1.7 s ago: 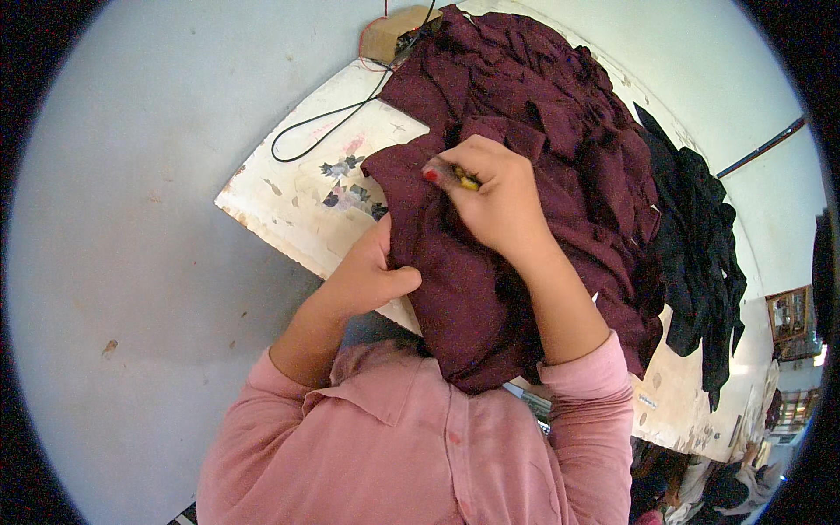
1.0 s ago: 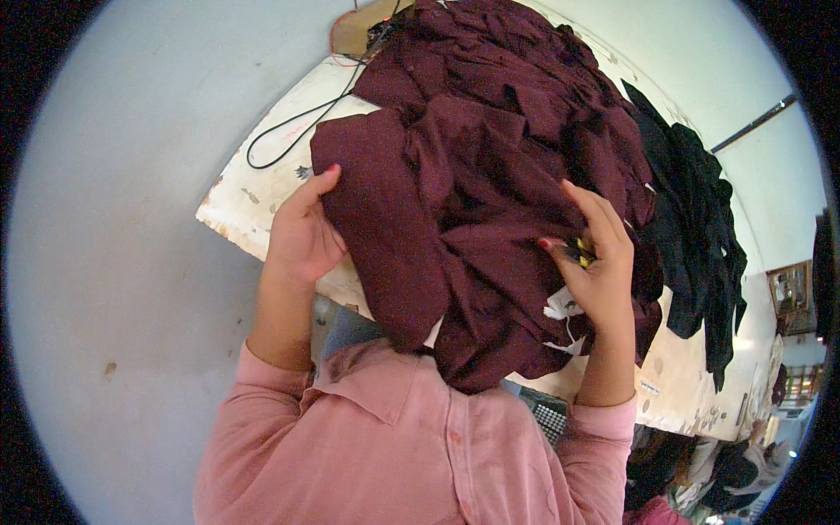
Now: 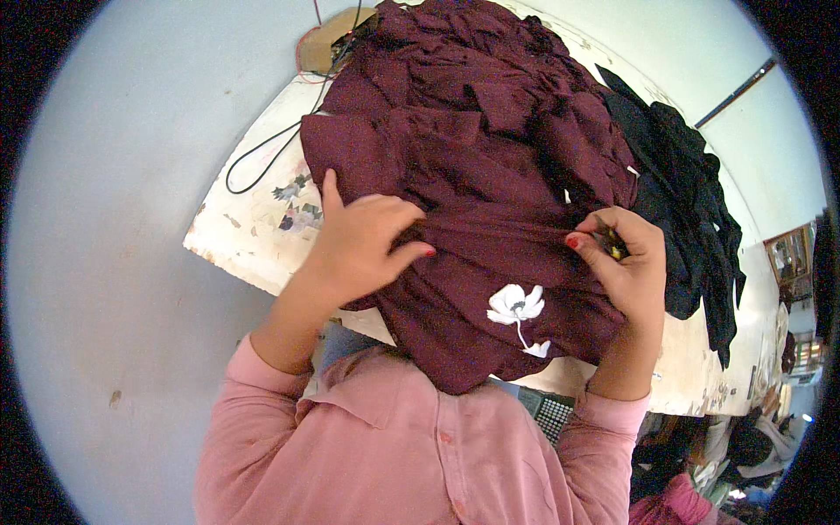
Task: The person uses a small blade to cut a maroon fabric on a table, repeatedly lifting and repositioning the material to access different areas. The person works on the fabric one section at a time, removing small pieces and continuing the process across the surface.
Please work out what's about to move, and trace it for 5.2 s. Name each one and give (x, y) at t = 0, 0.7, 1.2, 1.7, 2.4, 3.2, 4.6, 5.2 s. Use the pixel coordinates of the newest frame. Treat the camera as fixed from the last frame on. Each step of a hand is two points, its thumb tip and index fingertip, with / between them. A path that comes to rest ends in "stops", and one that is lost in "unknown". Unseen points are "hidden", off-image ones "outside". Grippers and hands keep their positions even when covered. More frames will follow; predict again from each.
maroon shirt with white flower print: (479, 256) (477, 259) (472, 256) (459, 259) (469, 253) (504, 244) (468, 251) (482, 247)
small yellow-handled thread snips: (610, 241) (672, 234) (606, 209) (525, 231) (595, 218) (734, 273) (521, 141) (729, 273)
left hand: (418, 246)/(411, 206) (395, 218)/(399, 197) (293, 128)/(315, 139) (408, 253)/(393, 235) (338, 182)/(334, 182) (216, 105)/(214, 106) (459, 150)/(453, 138) (274, 101)/(274, 107)
right hand: (574, 239)/(588, 230) (641, 222)/(650, 221) (588, 213)/(598, 181) (510, 243)/(511, 216) (556, 242)/(567, 226) (723, 280)/(742, 239) (491, 152)/(481, 146) (686, 276)/(696, 266)

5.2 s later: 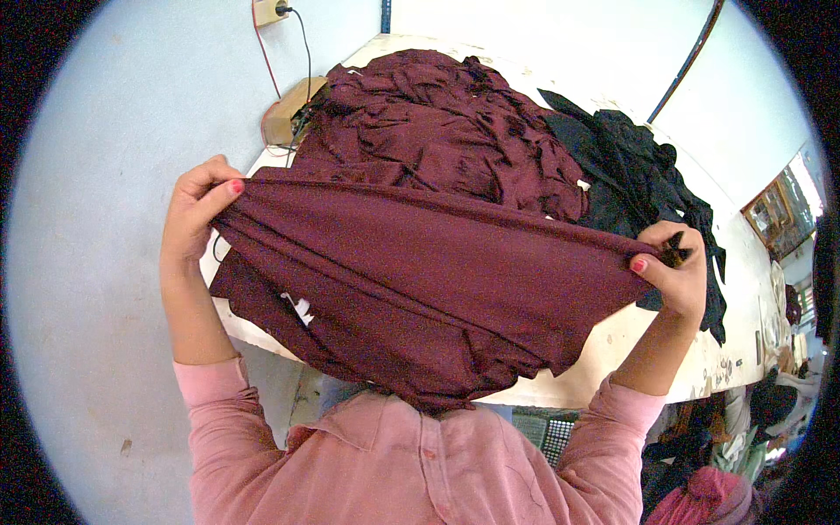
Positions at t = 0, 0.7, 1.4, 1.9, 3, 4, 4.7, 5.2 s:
maroon shirt with white flower print: (420, 282) (410, 301) (424, 301) (412, 304) (421, 299) (411, 305) (422, 319) (424, 284)
small yellow-handled thread snips: (675, 249) (540, 283) (613, 265) (615, 259) (604, 263) (532, 288) (538, 302) (589, 303)
left hand: (245, 182)/(246, 187) (299, 223)/(305, 199) (371, 249)/(367, 255) (357, 259)/(356, 263) (437, 171)/(443, 168) (511, 277)/(514, 281) (503, 265)/(507, 268) (258, 127)/(268, 118)
right hand: (629, 267)/(640, 255) (519, 294)/(521, 273) (586, 263)/(584, 256) (591, 255)/(586, 243) (573, 262)/(572, 256) (534, 296)/(525, 263) (516, 307)/(519, 276) (563, 305)/(564, 287)

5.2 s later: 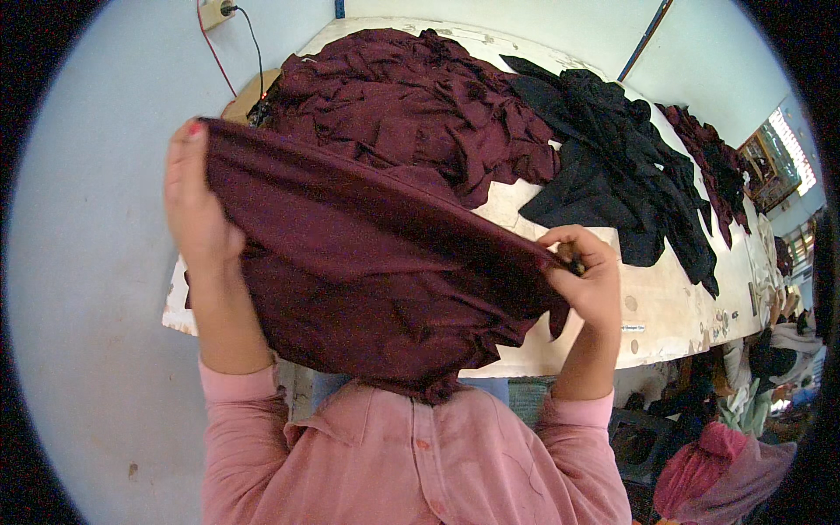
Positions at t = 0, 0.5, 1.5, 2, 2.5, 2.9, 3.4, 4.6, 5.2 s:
maroon shirt with white flower print: (387, 262) (388, 265) (391, 290) (375, 295) (377, 296) stops
small yellow-handled thread snips: (570, 262) (636, 233) (592, 254) (527, 276) (508, 274) (526, 282) (488, 247) (491, 259) (496, 242)
left hand: (200, 129)/(210, 118) (158, 188)/(168, 181) (452, 241)/(452, 234) (435, 249)/(442, 236) (444, 253)/(453, 251) (439, 240)/(447, 241) (443, 240)/(451, 250) (449, 244)/(461, 259) (447, 241)/(459, 249)
right hand: (542, 267)/(541, 248) (621, 229)/(609, 219) (556, 237)/(564, 219) (491, 290)/(493, 283) (477, 269)/(478, 234) (488, 295)/(490, 283) (487, 263)/(486, 214) (481, 267)/(483, 220) (495, 255)/(495, 204)

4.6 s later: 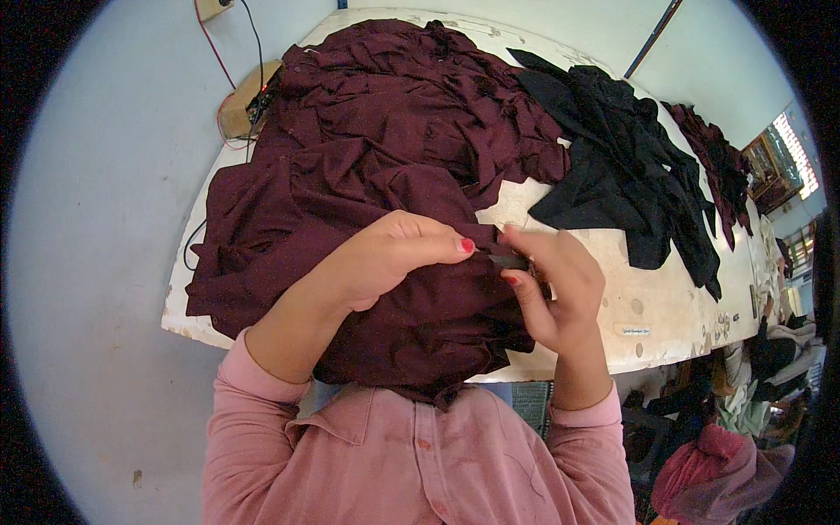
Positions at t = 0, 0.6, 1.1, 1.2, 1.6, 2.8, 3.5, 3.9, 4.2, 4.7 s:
small yellow-handled thread snips: (509, 262) (514, 245) (549, 278) (597, 307) (522, 245) (503, 248) (492, 243) (517, 256) (576, 237) (521, 244)
left hand: (465, 246)/(477, 262) (464, 243)/(475, 251) (473, 251)/(469, 263) (470, 245)/(469, 261) (467, 242)/(483, 244) (469, 243)/(481, 245) (465, 233)/(478, 245) (468, 235)/(479, 247) (452, 246)/(450, 238) (456, 227)/(476, 243)
right hand: (497, 270)/(502, 223) (511, 257)/(515, 206) (514, 274)/(510, 257) (545, 326)/(540, 310) (521, 259)/(523, 211) (509, 264)/(505, 221) (520, 261)/(502, 224) (511, 258)/(507, 222) (536, 241)/(537, 230) (516, 256)/(528, 210)

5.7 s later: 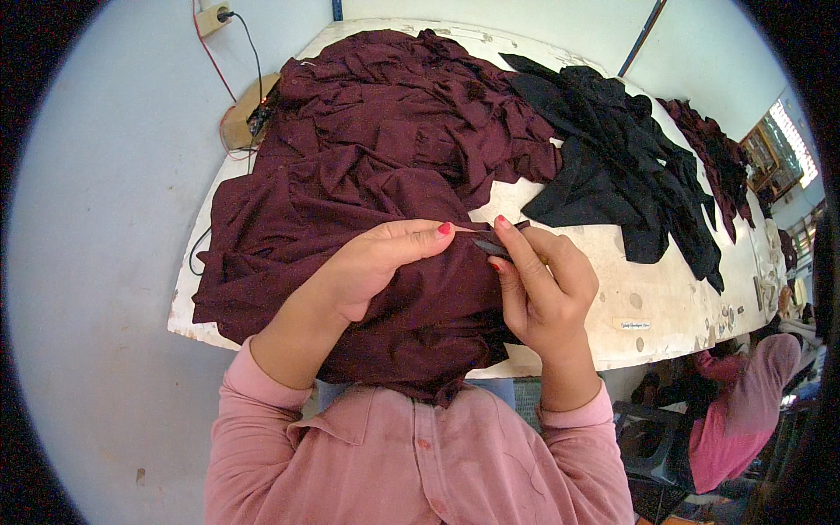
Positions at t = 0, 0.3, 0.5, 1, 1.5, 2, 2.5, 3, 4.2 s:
maroon shirt with white flower print: (391, 291) (392, 292) (392, 292) (391, 304) (390, 306) (392, 285) (384, 275) (382, 267) (388, 280)
small yellow-handled thread snips: (493, 248) (492, 248) (502, 246) (493, 249) (488, 249) (567, 246) (587, 256) (662, 249) (642, 261)
left hand: (444, 229)/(466, 237) (443, 232)/(463, 237) (446, 234)/(470, 242) (454, 236)/(480, 246) (459, 235)/(486, 249) (400, 241)/(403, 217) (251, 173)/(254, 169) (176, 157)/(187, 153) (396, 173)/(402, 166)
right hand: (496, 258)/(498, 220) (499, 260)/(497, 225) (502, 260)/(503, 225) (502, 266)/(499, 225) (501, 266)/(495, 229) (521, 254)/(530, 246) (547, 257)/(559, 245) (637, 251)/(637, 234) (618, 260)/(614, 244)

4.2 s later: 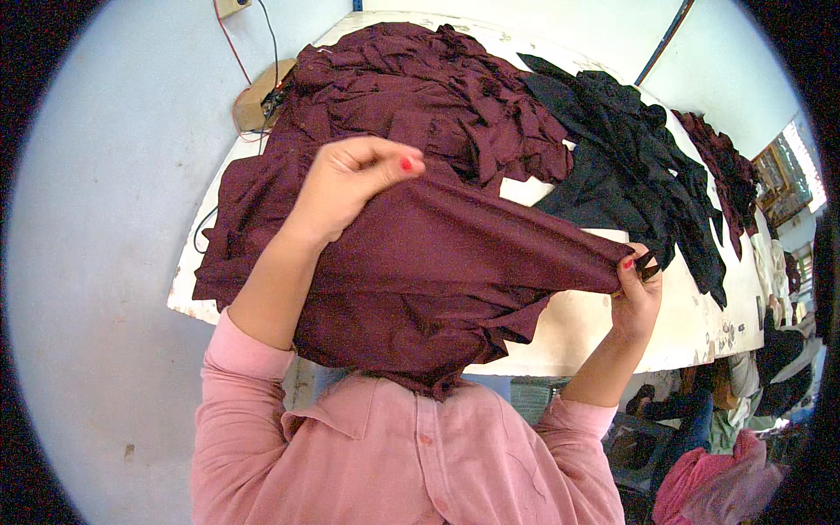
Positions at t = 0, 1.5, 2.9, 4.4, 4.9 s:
maroon shirt with white flower print: (391, 269) (415, 302) (387, 264) (399, 249) (404, 263)
small yellow-handled thread snips: (647, 266) (524, 253) (569, 279) (669, 231) (646, 236)
left hand: (406, 161)/(412, 155) (493, 238)/(499, 259) (300, 120)/(316, 116) (160, 168)/(174, 161) (186, 184)/(164, 171)
right hand: (623, 264)/(620, 247) (520, 270)/(513, 222) (533, 285)/(538, 269) (651, 224)/(647, 216) (621, 230)/(612, 226)

